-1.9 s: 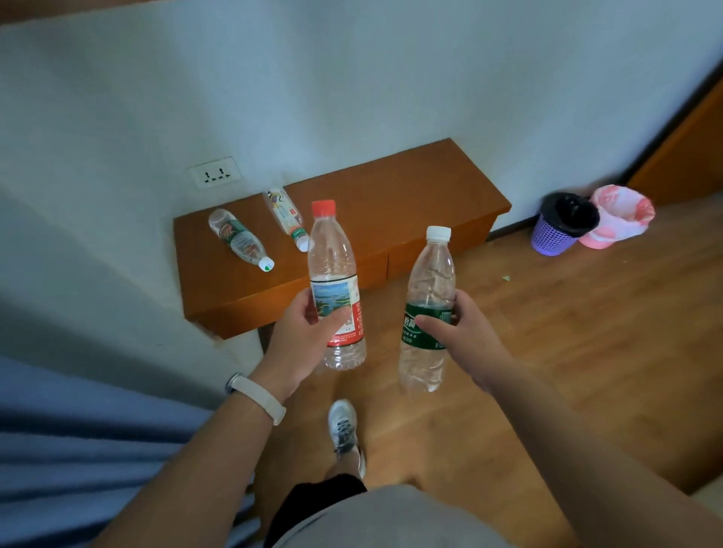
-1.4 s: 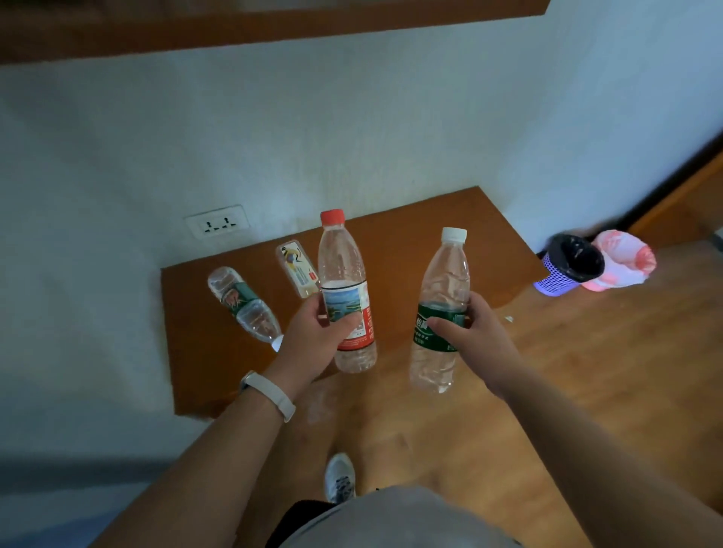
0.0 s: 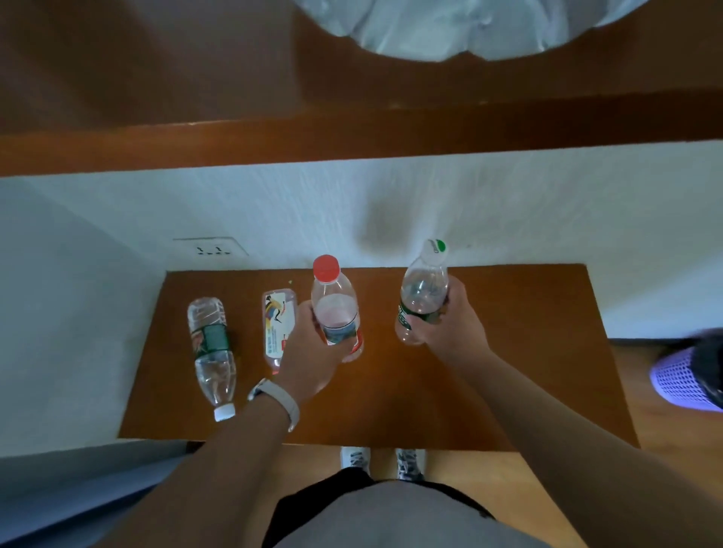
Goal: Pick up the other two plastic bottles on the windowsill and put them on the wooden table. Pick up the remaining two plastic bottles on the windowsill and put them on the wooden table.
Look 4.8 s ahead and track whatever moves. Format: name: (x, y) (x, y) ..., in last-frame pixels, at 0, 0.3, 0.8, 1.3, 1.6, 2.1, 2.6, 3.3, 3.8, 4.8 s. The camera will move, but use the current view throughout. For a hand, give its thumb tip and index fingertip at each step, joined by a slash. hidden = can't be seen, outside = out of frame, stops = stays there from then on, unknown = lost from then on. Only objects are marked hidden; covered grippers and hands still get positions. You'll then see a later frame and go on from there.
red-capped plastic bottle: (336, 310) (339, 320) (341, 333) (342, 333) (342, 333) (342, 333) (342, 333) hidden hidden hidden
left hand: (360, 337)/(331, 304) (364, 339)/(339, 312) (365, 355)/(340, 322) (355, 368)/(326, 342) (338, 405)/(313, 373) (278, 522)/(246, 480) outside outside outside unknown
right hand: (404, 322)/(432, 279) (396, 321)/(422, 281) (396, 333)/(421, 290) (422, 348)/(438, 311) (417, 372)/(418, 348) (315, 485)/(303, 434) outside outside outside unknown

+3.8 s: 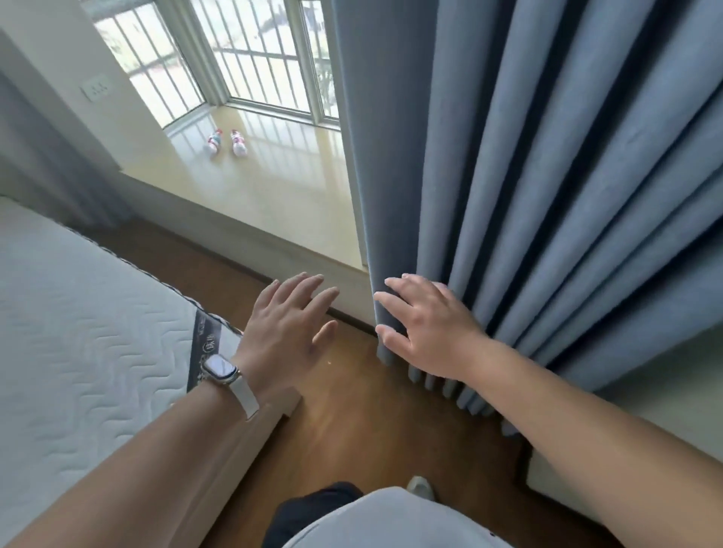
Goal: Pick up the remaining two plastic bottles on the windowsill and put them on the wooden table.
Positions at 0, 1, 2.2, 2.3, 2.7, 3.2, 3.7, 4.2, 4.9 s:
left hand: (331, 324)/(329, 296) (195, 250)/(196, 233) (166, 144)/(158, 138) (168, 139)/(160, 134) (168, 134)/(162, 130) (115, 128)/(112, 129) (95, 124)/(94, 123) (108, 103)/(106, 100) (146, 83)/(149, 85)
right hand: (379, 325)/(381, 300) (216, 220)/(223, 200) (198, 125)/(194, 116) (199, 120)/(196, 112) (197, 122)/(197, 116) (148, 110)/(152, 108) (123, 105)/(130, 106) (133, 93)/(139, 95) (177, 87)/(185, 90)

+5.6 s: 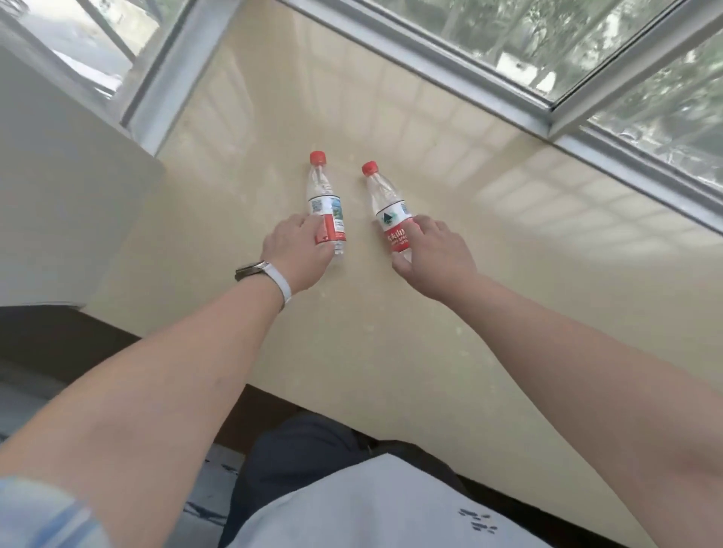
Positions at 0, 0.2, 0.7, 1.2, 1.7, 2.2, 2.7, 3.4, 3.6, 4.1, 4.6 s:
red-capped plastic bottle: (325, 207) (326, 205) (331, 206) (338, 206) (385, 209) (494, 279) (622, 357) outside outside outside outside
red-capped plastic bottle: (390, 211) (391, 211) (391, 212) (414, 223) (489, 211) (658, 263) outside outside outside outside outside
left hand: (328, 243)/(322, 228) (336, 232)/(317, 228) (350, 216)/(327, 215) (357, 224)/(337, 217) (415, 258)/(390, 235) (552, 402)/(514, 339) (676, 544)/(670, 454) outside outside outside outside
right hand: (400, 253)/(407, 229) (395, 238)/(409, 215) (388, 237)/(405, 229) (412, 249)/(428, 241) (482, 275)/(511, 257) (656, 414)/(716, 372) outside outside outside outside outside

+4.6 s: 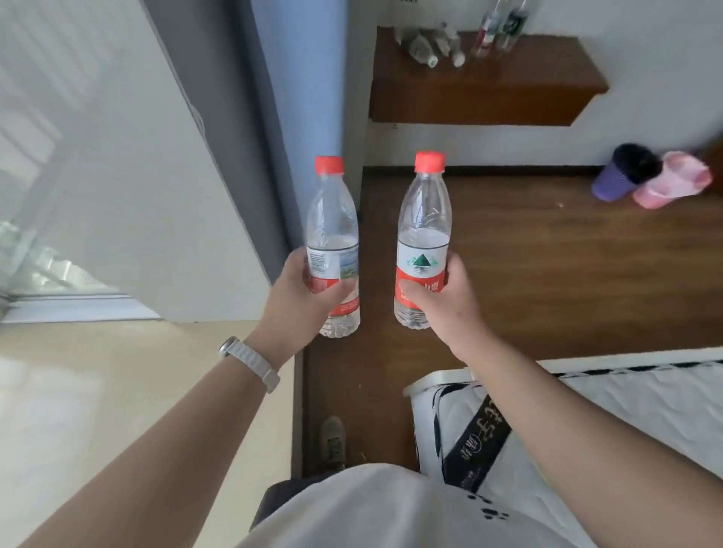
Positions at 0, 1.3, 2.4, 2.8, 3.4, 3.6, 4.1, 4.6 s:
red-capped plastic bottle: (333, 249) (530, 66) outside outside outside outside outside outside
red-capped plastic bottle: (423, 243) (597, 94) (637, 7) outside outside outside outside outside
left hand: (351, 281)/(326, 254) (528, 102)/(511, 78) (579, 10)/(573, 2) (583, 2)/outside outside outside outside (592, 2)/outside
right hand: (402, 287)/(424, 258) (554, 131)/(580, 117) (602, 40)/(625, 35) (609, 30)/(632, 22) (682, 15)/(696, 11) (684, 15)/(697, 12) (661, 5)/outside outside

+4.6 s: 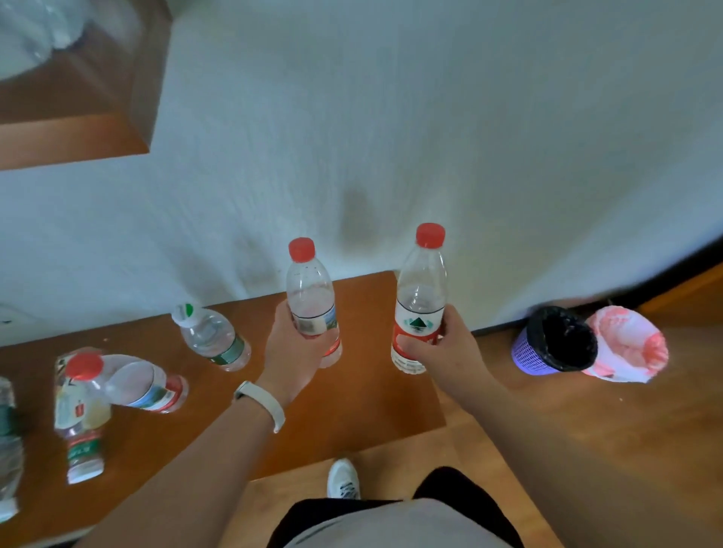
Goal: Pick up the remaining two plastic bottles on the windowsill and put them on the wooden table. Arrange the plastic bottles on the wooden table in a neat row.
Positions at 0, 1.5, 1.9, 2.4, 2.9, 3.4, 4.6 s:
red-capped plastic bottle: (131, 382) (131, 382) (131, 382) (131, 382) (131, 382) (131, 382) (170, 328)
green-label plastic bottle with white cap: (212, 337) (212, 337) (212, 337) (212, 337) (212, 337) (212, 337) (229, 301)
red-capped plastic bottle: (312, 304) (299, 262) (297, 258) (296, 261) (287, 271) stops
red-capped plastic bottle: (420, 301) (345, 258) (341, 257) stops
left hand: (341, 330)/(308, 297) (317, 298)/(280, 285) (320, 287)/(295, 279) (319, 291)/(284, 285) (299, 349)/(274, 331) (216, 420)/(184, 406) (171, 314)/(133, 302)
right hand: (396, 340)/(420, 308) (335, 300)/(345, 272) (334, 299)/(341, 271) (330, 296)/(345, 273) (344, 333)/(347, 312) (272, 367)/(263, 336) (200, 300)/(212, 274)

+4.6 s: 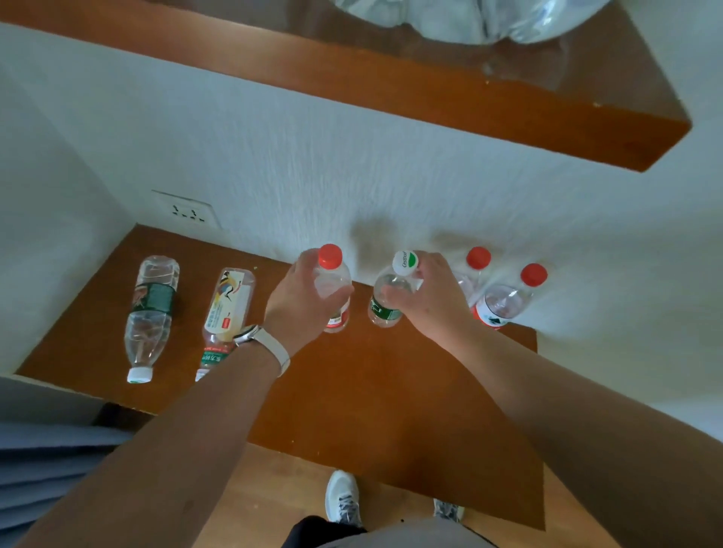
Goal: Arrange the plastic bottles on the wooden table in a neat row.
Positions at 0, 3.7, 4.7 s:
red-capped plastic bottle: (332, 290) (370, 269) (365, 269)
green-label plastic bottle with white cap: (392, 292) (411, 282) (412, 281)
left hand: (351, 283)/(321, 255) (384, 247)/(363, 235) (353, 280)/(340, 232)
right hand: (383, 283)/(399, 262) (431, 257)/(434, 268) (414, 312)/(413, 289)

